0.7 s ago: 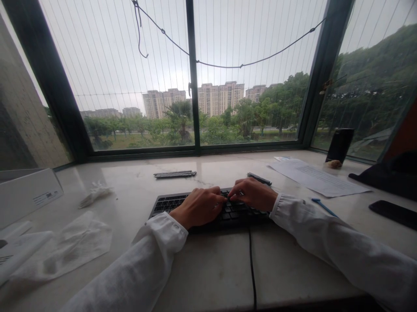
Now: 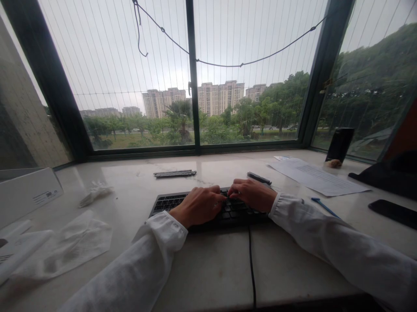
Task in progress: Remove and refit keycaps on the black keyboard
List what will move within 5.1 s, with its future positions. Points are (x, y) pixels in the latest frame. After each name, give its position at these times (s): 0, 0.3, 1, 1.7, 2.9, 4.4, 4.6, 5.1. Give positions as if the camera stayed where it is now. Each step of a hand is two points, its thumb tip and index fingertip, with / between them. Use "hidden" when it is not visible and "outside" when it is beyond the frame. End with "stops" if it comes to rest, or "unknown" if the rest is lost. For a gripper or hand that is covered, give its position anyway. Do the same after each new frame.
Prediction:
left hand: (221, 203)/(227, 201) (223, 203)/(227, 201) (225, 203)/(227, 203) (228, 205)/(229, 202) (211, 185)/(207, 193) (187, 183)/(183, 187) (188, 183)/(185, 187) (188, 184)/(187, 184)
right hand: (231, 196)/(230, 196) (231, 197)/(229, 197) (231, 197)/(231, 199) (231, 198)/(231, 197) (234, 195)/(239, 202) (195, 172)/(198, 175) stops

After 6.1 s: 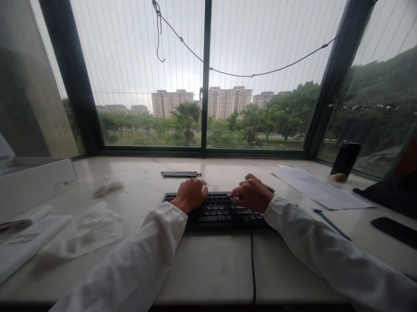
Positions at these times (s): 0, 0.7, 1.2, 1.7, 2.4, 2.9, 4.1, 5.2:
left hand: (206, 187)/(205, 186) (208, 188)/(207, 187) (208, 188)/(207, 187) (223, 198)/(226, 199) (227, 206)/(226, 209) (228, 202)/(223, 207) (198, 177)/(193, 177) (209, 175)/(207, 176)
right hand: (231, 198)/(231, 199) (232, 203)/(232, 205) (232, 202)/(227, 201) (232, 203)/(229, 197) (238, 206)/(234, 208) (235, 194)/(233, 195) (240, 188)/(237, 185) (239, 189)/(236, 186)

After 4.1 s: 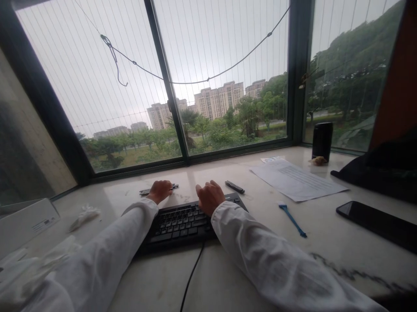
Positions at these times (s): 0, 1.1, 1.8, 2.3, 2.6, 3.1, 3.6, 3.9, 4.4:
black keycap: hidden (175, 187) (179, 202) (185, 212) (185, 213) (187, 214) (185, 215) (186, 212) (184, 210)
left hand: (173, 190)/(169, 191) (177, 188)/(176, 189) (177, 205)/(178, 201) (182, 216)/(187, 211) (183, 218)/(188, 212) (184, 217)/(189, 212) (184, 217)/(187, 215) (185, 217)/(186, 211) (185, 215)/(185, 211)
right hand: (203, 197)/(201, 194) (201, 198)/(199, 196) (199, 200)/(197, 200) (196, 197)/(197, 199) (196, 197)/(197, 200) (194, 199)/(195, 201) (192, 201)/(193, 202) (187, 209)/(188, 209) (184, 213)/(189, 213)

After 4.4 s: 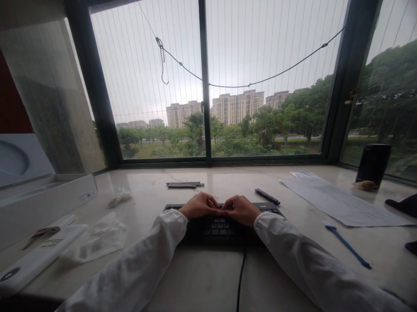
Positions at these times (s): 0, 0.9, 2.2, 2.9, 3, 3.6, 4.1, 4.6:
black keycap: hidden hidden hidden hidden hidden (201, 194) (199, 194) (210, 209)
left hand: (223, 215)/(218, 211) (221, 218)/(214, 212) (190, 193)/(188, 191) (196, 186)/(195, 187) (196, 186)/(194, 188) (198, 195)/(198, 197) (199, 196)/(200, 195) (209, 213)/(212, 208)
right hand: (220, 212)/(222, 214) (221, 214)/(221, 214) (225, 203)/(225, 206) (225, 203)/(224, 203) (225, 203)/(223, 203) (225, 201)/(223, 204) (225, 201)/(223, 204) (220, 203)/(221, 204)

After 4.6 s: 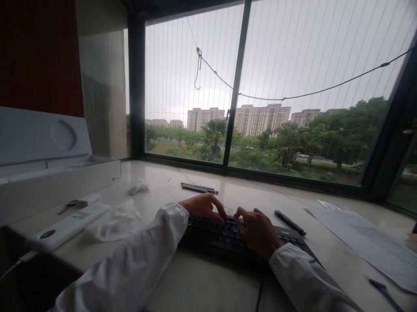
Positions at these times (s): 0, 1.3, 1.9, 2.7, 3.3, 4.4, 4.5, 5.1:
black keycap: (225, 220) (231, 224) (231, 226) stops
left hand: (225, 225)/(228, 220) (228, 230)/(232, 230) stops

